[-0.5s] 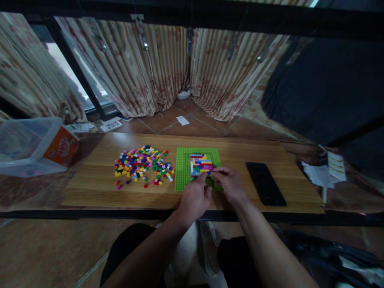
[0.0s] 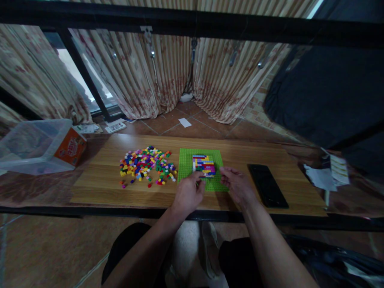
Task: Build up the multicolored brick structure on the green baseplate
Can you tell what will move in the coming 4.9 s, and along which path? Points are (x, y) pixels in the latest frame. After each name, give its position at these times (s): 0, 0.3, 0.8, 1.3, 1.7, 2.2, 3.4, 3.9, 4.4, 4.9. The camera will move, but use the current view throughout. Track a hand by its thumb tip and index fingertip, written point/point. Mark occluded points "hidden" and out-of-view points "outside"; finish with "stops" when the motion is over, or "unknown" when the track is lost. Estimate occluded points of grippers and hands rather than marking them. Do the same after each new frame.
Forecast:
small red brick: hidden hidden hidden hidden hidden hidden (173, 168) (191, 183) hidden hidden
small white brick: hidden hidden hidden hidden hidden hidden (176, 168) (199, 170) (200, 174) (200, 174)
left hand: (203, 182)/(206, 176) (168, 165)/(171, 164) (158, 164)/(161, 162) (158, 166)/(161, 164) (159, 167)/(163, 165) (161, 168)/(166, 167) (170, 171)/(174, 171) (189, 186)/(196, 175) (197, 193)/(202, 175) (198, 194)/(202, 176)
right hand: (220, 168)/(222, 172) (220, 162)/(222, 169) (178, 180)/(172, 180) (170, 180)/(168, 180) (170, 179)/(169, 177) (170, 175)/(168, 172) (177, 169)/(172, 170) (201, 171)/(198, 172) (202, 170)/(199, 173) (202, 168)/(202, 170)

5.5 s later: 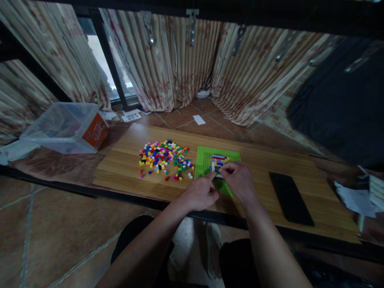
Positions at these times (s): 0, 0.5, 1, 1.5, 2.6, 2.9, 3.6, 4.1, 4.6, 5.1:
small red brick: hidden (201, 171) (194, 168) hidden hidden hidden hidden hidden hidden hidden
small yellow brick: hidden hidden hidden hidden hidden (191, 166) (210, 169) (219, 169) stops
left hand: (216, 195)/(221, 177) (200, 174)/(204, 168) (195, 172)/(198, 165) (169, 168)/(174, 166) (172, 165)/(178, 166) (192, 164)/(194, 167) (214, 170)/(212, 169) (209, 175)/(213, 174) stops
right hand: (222, 168)/(220, 172) (217, 164)/(214, 165) (196, 169)/(192, 170) (192, 171)/(187, 170) (182, 171)/(178, 170) (193, 168)/(190, 168) (213, 171)/(208, 171) (221, 171)/(219, 169) (217, 171)/(215, 169) (220, 168)/(219, 167)

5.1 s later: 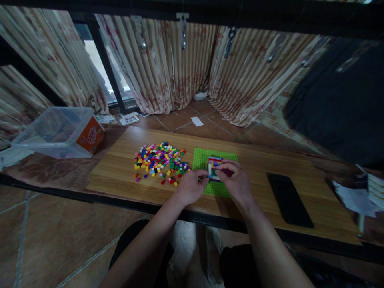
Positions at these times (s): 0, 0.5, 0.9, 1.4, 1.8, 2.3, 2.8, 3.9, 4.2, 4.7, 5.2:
left hand: (207, 180)/(211, 176) (206, 180)/(212, 179) (207, 182)/(212, 177) (208, 183)/(212, 176) (207, 182)/(211, 176) (209, 182)/(212, 176) (205, 178)/(209, 171) (175, 168)/(180, 163) (149, 156)/(150, 150) (144, 147)/(141, 142) (154, 144)/(159, 143)
right hand: (217, 171)/(215, 170) (215, 171)/(214, 169) (215, 171)/(213, 170) (215, 170)/(211, 171) (227, 163)/(223, 162) (231, 157)/(225, 162) (232, 159)/(230, 162) (225, 160)/(229, 157) (206, 166)/(209, 157) (170, 148)/(175, 141) (156, 146)/(153, 144)

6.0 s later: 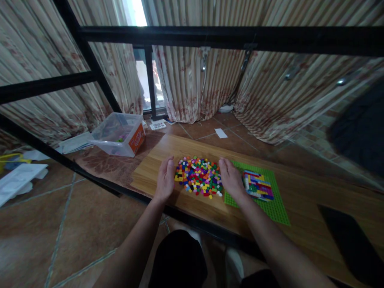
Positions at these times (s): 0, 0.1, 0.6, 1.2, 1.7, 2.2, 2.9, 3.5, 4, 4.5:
small orange brick: hidden hidden hidden hidden hidden (239, 188) (262, 191) (250, 191) stops
small white brick: hidden hidden hidden hidden (185, 186) (236, 186) (256, 189) (240, 181) (245, 182) (245, 182)
left hand: (170, 161)/(174, 157) (172, 163)/(175, 160) (178, 169)/(179, 162) (186, 196)/(184, 188) (182, 190)/(183, 188) (242, 190)/(239, 191) (257, 190)/(258, 196) (242, 182)/(243, 191) (246, 183)/(247, 192) (245, 183)/(247, 191)
right hand: (221, 160)/(217, 159) (218, 165)/(217, 162) (214, 167)/(216, 161) (210, 194)/(211, 198) (221, 200)/(216, 204) (239, 191)/(234, 186) (263, 193)/(258, 191) (253, 191)/(249, 190) (251, 190)/(248, 190) (252, 192)/(246, 190)

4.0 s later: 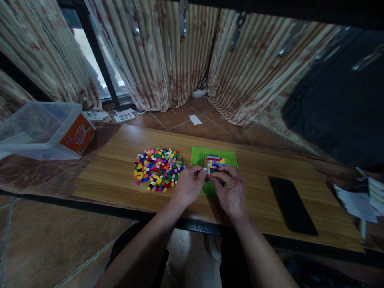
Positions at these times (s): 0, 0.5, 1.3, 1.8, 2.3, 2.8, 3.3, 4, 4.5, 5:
small white brick: (205, 170) (205, 170) (208, 170) (210, 173) (219, 171) (212, 176) (211, 176) (210, 177) hidden hidden
small light blue brick: hidden hidden hidden hidden (201, 171) (203, 172) (205, 171) (204, 172) (208, 171) (220, 171)
left hand: (206, 171)/(208, 179) (205, 171)/(208, 178) (205, 172)/(211, 174) (207, 175)/(212, 179) (200, 172)/(205, 176) (202, 173)/(207, 174) (204, 172)/(208, 175) (203, 173)/(209, 175) (206, 173)/(212, 169) (203, 171)/(208, 166)
right hand: (212, 177)/(209, 176) (212, 178)/(207, 177) (215, 174)/(210, 168) (214, 175)/(209, 173) (221, 174)/(217, 172) (214, 177)/(212, 177) (213, 176)/(211, 178) (214, 179)/(210, 179) (217, 174)/(213, 169) (224, 174)/(220, 173)

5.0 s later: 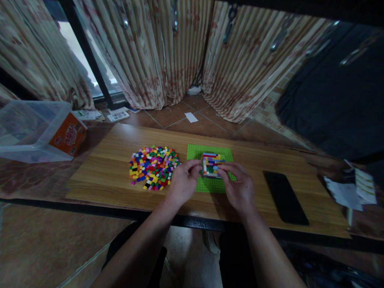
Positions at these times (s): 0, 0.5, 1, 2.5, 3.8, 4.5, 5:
small white brick: hidden hidden hidden hidden (178, 173) (211, 172) (215, 173)
left hand: (199, 168)/(204, 163) (204, 171)/(204, 167) (209, 171)/(205, 169) (149, 143)/(152, 144) (156, 148)/(156, 147) (211, 176)/(216, 176) (217, 186)/(220, 179)
right hand: (219, 171)/(216, 169) (214, 173)/(212, 174) (214, 173)/(212, 175) (179, 181)/(173, 181) (177, 177)/(174, 172) (223, 176)/(220, 167) (219, 174)/(217, 166)

